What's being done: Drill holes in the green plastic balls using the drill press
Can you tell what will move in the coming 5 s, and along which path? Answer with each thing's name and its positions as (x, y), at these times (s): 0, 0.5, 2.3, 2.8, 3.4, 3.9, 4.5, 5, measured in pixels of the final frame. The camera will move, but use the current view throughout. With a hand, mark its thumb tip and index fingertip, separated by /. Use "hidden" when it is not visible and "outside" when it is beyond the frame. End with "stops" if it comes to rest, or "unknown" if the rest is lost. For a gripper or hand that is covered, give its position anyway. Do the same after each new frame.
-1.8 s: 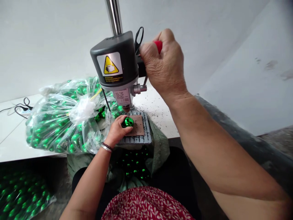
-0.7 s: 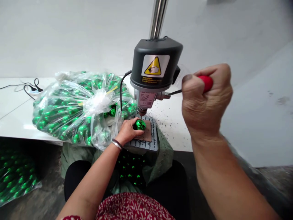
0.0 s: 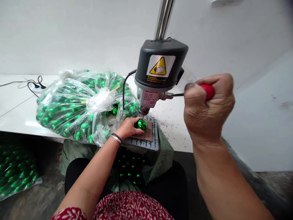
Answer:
drill press lever with red knob: (207, 92) (198, 107) (210, 62) (210, 61) (205, 55) stops
shiny green plastic ball: hidden hidden hidden (121, 122) (133, 127) (138, 125) (138, 124) (135, 123)
left hand: (143, 132)/(143, 124) (143, 132)/(144, 124) (117, 116)/(118, 109) (126, 124)/(123, 116) (136, 128)/(135, 121) (141, 127)/(140, 120) (141, 130)/(140, 119) (138, 127)/(135, 118)
right hand: (192, 86)/(195, 91) (188, 101)/(186, 105) (198, 53)/(196, 68) (196, 53)/(200, 67) (194, 47)/(203, 58) (194, 46)/(204, 58) (194, 46)/(204, 58) (197, 44)/(204, 57)

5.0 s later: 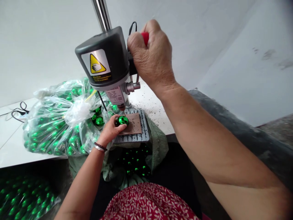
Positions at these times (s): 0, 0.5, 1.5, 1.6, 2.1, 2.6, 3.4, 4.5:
drill press lever with red knob: (144, 38) (145, 39) (149, 49) (151, 59) (152, 86) (152, 89) (150, 112) (150, 48)
shiny green plastic ball: (122, 122) (123, 119) (128, 121) (128, 122) (129, 121) (128, 122) (128, 122) hidden
left hand: (125, 125)/(121, 117) (127, 123)/(123, 114) (132, 127)/(129, 116) (132, 127)/(129, 116) (131, 127)/(128, 115) (131, 128)/(129, 116) (132, 128)/(129, 116) (95, 123)/(98, 118)
right hand: (134, 31)/(144, 42) (130, 34)/(144, 43) (135, 48)/(144, 55) (137, 56)/(145, 63) (143, 84)/(144, 88) (141, 85)/(143, 91) (142, 107)/(143, 106) (137, 46)/(144, 55)

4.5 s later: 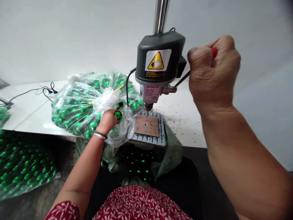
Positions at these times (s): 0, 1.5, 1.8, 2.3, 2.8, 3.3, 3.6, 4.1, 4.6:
drill press lever with red knob: (213, 53) (209, 52) (210, 52) (211, 57) (208, 84) (199, 102) (192, 112) (203, 90) (212, 56)
shiny green plastic ball: (117, 116) (141, 120) (143, 121) (146, 122) (147, 122) (147, 123) (147, 122) (147, 122) (138, 153)
left hand: (116, 115)/(118, 111) (146, 122)/(141, 117) unknown
right hand: (197, 49)/(204, 59) (190, 49)/(205, 57) (191, 48)/(205, 57) (191, 53)/(203, 60) (193, 78)/(198, 83) (188, 96)/(188, 100) (183, 107)/(182, 108) (188, 87)/(188, 90) (197, 50)/(204, 61)

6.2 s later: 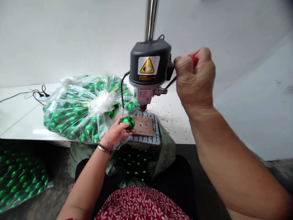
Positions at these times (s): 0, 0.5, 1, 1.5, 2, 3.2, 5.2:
drill press lever with red knob: (193, 61) (193, 60) (190, 51) (191, 54) (190, 87) (176, 117) (190, 61)
shiny green plastic ball: (128, 123) (135, 121) (138, 120) (141, 122) (142, 122) (141, 123) hidden
left hand: (130, 123)/(129, 117) (139, 122)/(136, 119) (142, 123)/(138, 117) (144, 127)/(140, 116) (145, 127)/(141, 118) (145, 128)/(142, 119) (107, 119)/(112, 117)
right hand: (180, 55)/(185, 65) (180, 55)/(188, 64) (179, 44)/(187, 56) (180, 50)/(187, 60) (179, 82)/(183, 88) (169, 109)/(172, 110) (176, 57)/(181, 65)

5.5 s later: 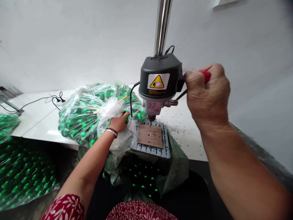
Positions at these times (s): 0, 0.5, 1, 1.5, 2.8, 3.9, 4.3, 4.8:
drill press lever with red knob: (205, 76) (204, 77) (204, 76) (205, 76) (204, 76) (195, 122) (199, 116) (198, 90)
shiny green plastic ball: (126, 118) (141, 132) (146, 132) (150, 131) (152, 132) (150, 133) (150, 134) (156, 131)
left hand: (126, 123)/(129, 115) (140, 131)/(141, 128) (148, 131)/(148, 128) (151, 132)/(150, 128) (152, 137)/(149, 128) (152, 138)/(150, 128) (147, 138)/(147, 128) unknown
right hand: (187, 73)/(194, 80) (189, 71)/(195, 79) (189, 69)/(196, 79) (190, 71)/(199, 80) (188, 71)/(201, 79) (186, 115)/(186, 119) (187, 111)/(188, 114) (186, 81)/(188, 89)

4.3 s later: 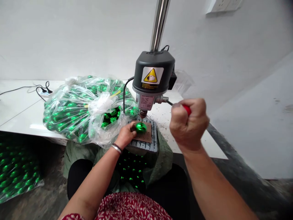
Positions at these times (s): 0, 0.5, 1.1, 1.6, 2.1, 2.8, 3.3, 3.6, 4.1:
drill press lever with red knob: (186, 111) (187, 86) (186, 69) stops
shiny green plastic ball: (140, 128) (146, 124) (146, 124) (146, 124) (146, 124) (146, 124) (146, 124) (146, 124) (150, 142)
right hand: (175, 105)/(176, 109) (178, 76)/(178, 86) (170, 69)/(166, 76) (174, 70)/(172, 75) (185, 96)/(180, 95) (152, 150)/(154, 140) (153, 147)/(155, 138) (151, 144)/(157, 131) (152, 135)/(150, 132)

